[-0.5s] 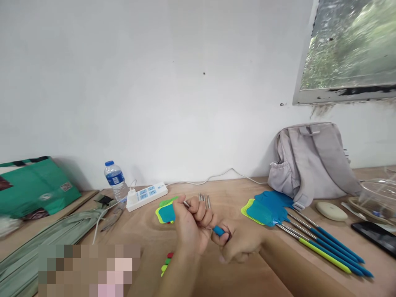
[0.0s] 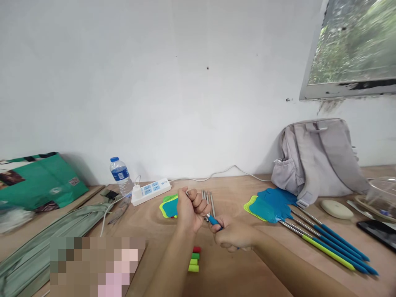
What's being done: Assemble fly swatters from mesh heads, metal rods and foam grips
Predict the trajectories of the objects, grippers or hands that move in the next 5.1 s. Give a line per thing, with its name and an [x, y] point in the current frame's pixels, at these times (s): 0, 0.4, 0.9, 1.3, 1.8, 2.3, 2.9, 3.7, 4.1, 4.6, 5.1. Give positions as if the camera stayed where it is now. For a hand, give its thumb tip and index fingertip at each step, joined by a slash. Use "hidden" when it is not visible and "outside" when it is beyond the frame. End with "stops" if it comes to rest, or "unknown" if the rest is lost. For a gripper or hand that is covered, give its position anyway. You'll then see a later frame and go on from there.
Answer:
metal rod: [199, 210] [148, 200] [140, 201] [136, 201] [145, 200] [148, 200] [198, 215] [206, 206] stops
blue foam grip: [217, 224] [228, 232] [213, 247] [179, 288] [178, 273] [178, 272] [191, 268] stops
left hand: [190, 187]/[188, 203] [130, 185]/[129, 199] [106, 189]/[110, 205] [101, 191]/[105, 206] [116, 190]/[115, 204] [122, 187]/[120, 203] [186, 185]/[184, 200] [207, 226]/[212, 212] [205, 223]/[212, 219] [205, 224]/[213, 222] unknown
right hand: [218, 245]/[218, 230] [226, 232]/[225, 236] [219, 241]/[217, 248] outside [187, 283]/[188, 283] [189, 283]/[186, 280] [208, 235]/[214, 238] [221, 221]/[220, 219] [214, 226]/[208, 219] [212, 223]/[207, 219] [210, 222]/[207, 220]

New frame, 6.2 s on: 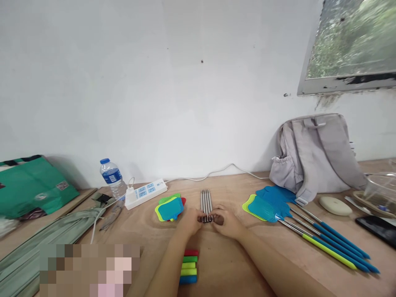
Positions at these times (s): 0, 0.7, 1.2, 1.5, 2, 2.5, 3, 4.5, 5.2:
blue mesh swatter head: [262, 210] [262, 210] [262, 210] [262, 210] [262, 210] [262, 210] [264, 205] [149, 184] [164, 201]
metal rod: hidden hidden hidden hidden hidden [295, 225] [297, 224] [234, 222] [241, 213]
blue foam grip: hidden hidden hidden hidden hidden hidden hidden [262, 253] [266, 242]
right hand: [216, 224]/[207, 218] [214, 223]/[207, 221] [215, 222]/[207, 220] [215, 223]/[207, 220] [244, 236]/[233, 232] [300, 231]/[296, 228] [300, 227]/[296, 226] [224, 207]/[225, 222] [232, 198]/[233, 211]

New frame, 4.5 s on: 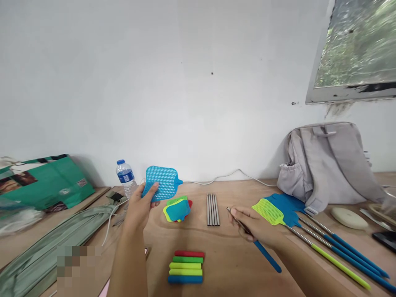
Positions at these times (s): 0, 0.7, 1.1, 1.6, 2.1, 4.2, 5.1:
blue mesh swatter head: [161, 183] [173, 201] [177, 207] [177, 213] [173, 213] stops
metal rod: [241, 224] [248, 215] [251, 214] [254, 205] [255, 206] [219, 209] [223, 209]
blue foam grip: [268, 256] [273, 245] [278, 243] [260, 239] [252, 232] [192, 246] [221, 255]
right hand: [231, 209]/[231, 223] [239, 201]/[240, 214] [242, 200]/[243, 213] [251, 189]/[252, 199] [242, 202]/[258, 206] [224, 229]/[220, 221] [232, 260]/[223, 253]

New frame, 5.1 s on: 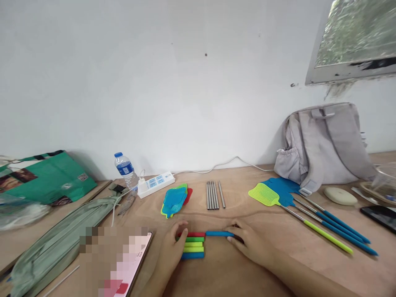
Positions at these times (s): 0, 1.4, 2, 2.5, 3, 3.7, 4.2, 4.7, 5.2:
yellow mesh swatter head: [264, 195] [264, 195] [264, 195] [264, 195] [241, 195] [205, 196] [149, 181] [171, 197] [162, 198]
metal rod: [292, 213] [292, 213] [292, 213] [292, 213] [272, 211] [238, 209] [244, 203] [250, 198] [252, 192]
yellow foam grip: [327, 237] [327, 237] [327, 237] [318, 231] [304, 227] [272, 220] [266, 228] [265, 218] [237, 217]
left hand: [185, 228]/[187, 225] [188, 232]/[193, 233] [189, 231]/[193, 235] [190, 230]/[193, 234] [216, 214]/[206, 187] [210, 193]/[207, 190] [153, 178]/[148, 174] [169, 197]/[167, 195] [214, 205]/[211, 194]
right hand: [230, 238]/[221, 233] [230, 239]/[219, 231] [268, 235]/[263, 235] [316, 235]/[312, 230] unknown

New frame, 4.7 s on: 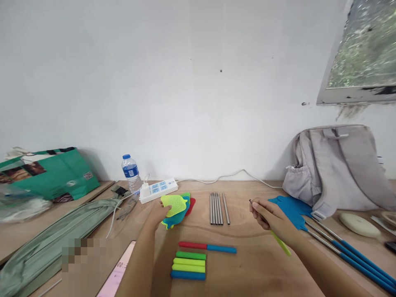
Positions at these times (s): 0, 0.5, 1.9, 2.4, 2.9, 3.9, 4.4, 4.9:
metal rod: [261, 216] [264, 210] [240, 214] [238, 212] [235, 209] stops
yellow foam grip: [280, 243] [248, 237] hidden hidden outside [220, 258] stops
left hand: [173, 205]/[171, 202] [221, 220]/[217, 207] unknown
right hand: [253, 204]/[253, 215] [259, 198]/[270, 210] [236, 193]/[240, 196] unknown

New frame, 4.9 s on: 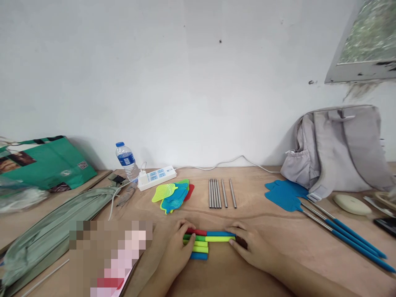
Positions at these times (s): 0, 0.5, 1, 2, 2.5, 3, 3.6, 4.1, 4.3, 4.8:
blue mesh swatter head: [283, 199] [283, 199] [283, 199] [283, 199] [275, 189] [223, 196] [207, 178] [211, 172] [209, 178] [209, 165]
metal rod with blue grip: [335, 233] [335, 233] [335, 233] [325, 225] [320, 222] [289, 217] [265, 191] [271, 192] [272, 196] [272, 190]
left hand: [193, 234]/[197, 233] [190, 233]/[194, 229] [192, 233]/[195, 236] [194, 234]/[198, 234] [192, 232]/[196, 228] [226, 197]/[211, 172] [210, 183]/[199, 167] [209, 183]/[205, 172] [205, 185]/[203, 184] [203, 172]/[198, 167]

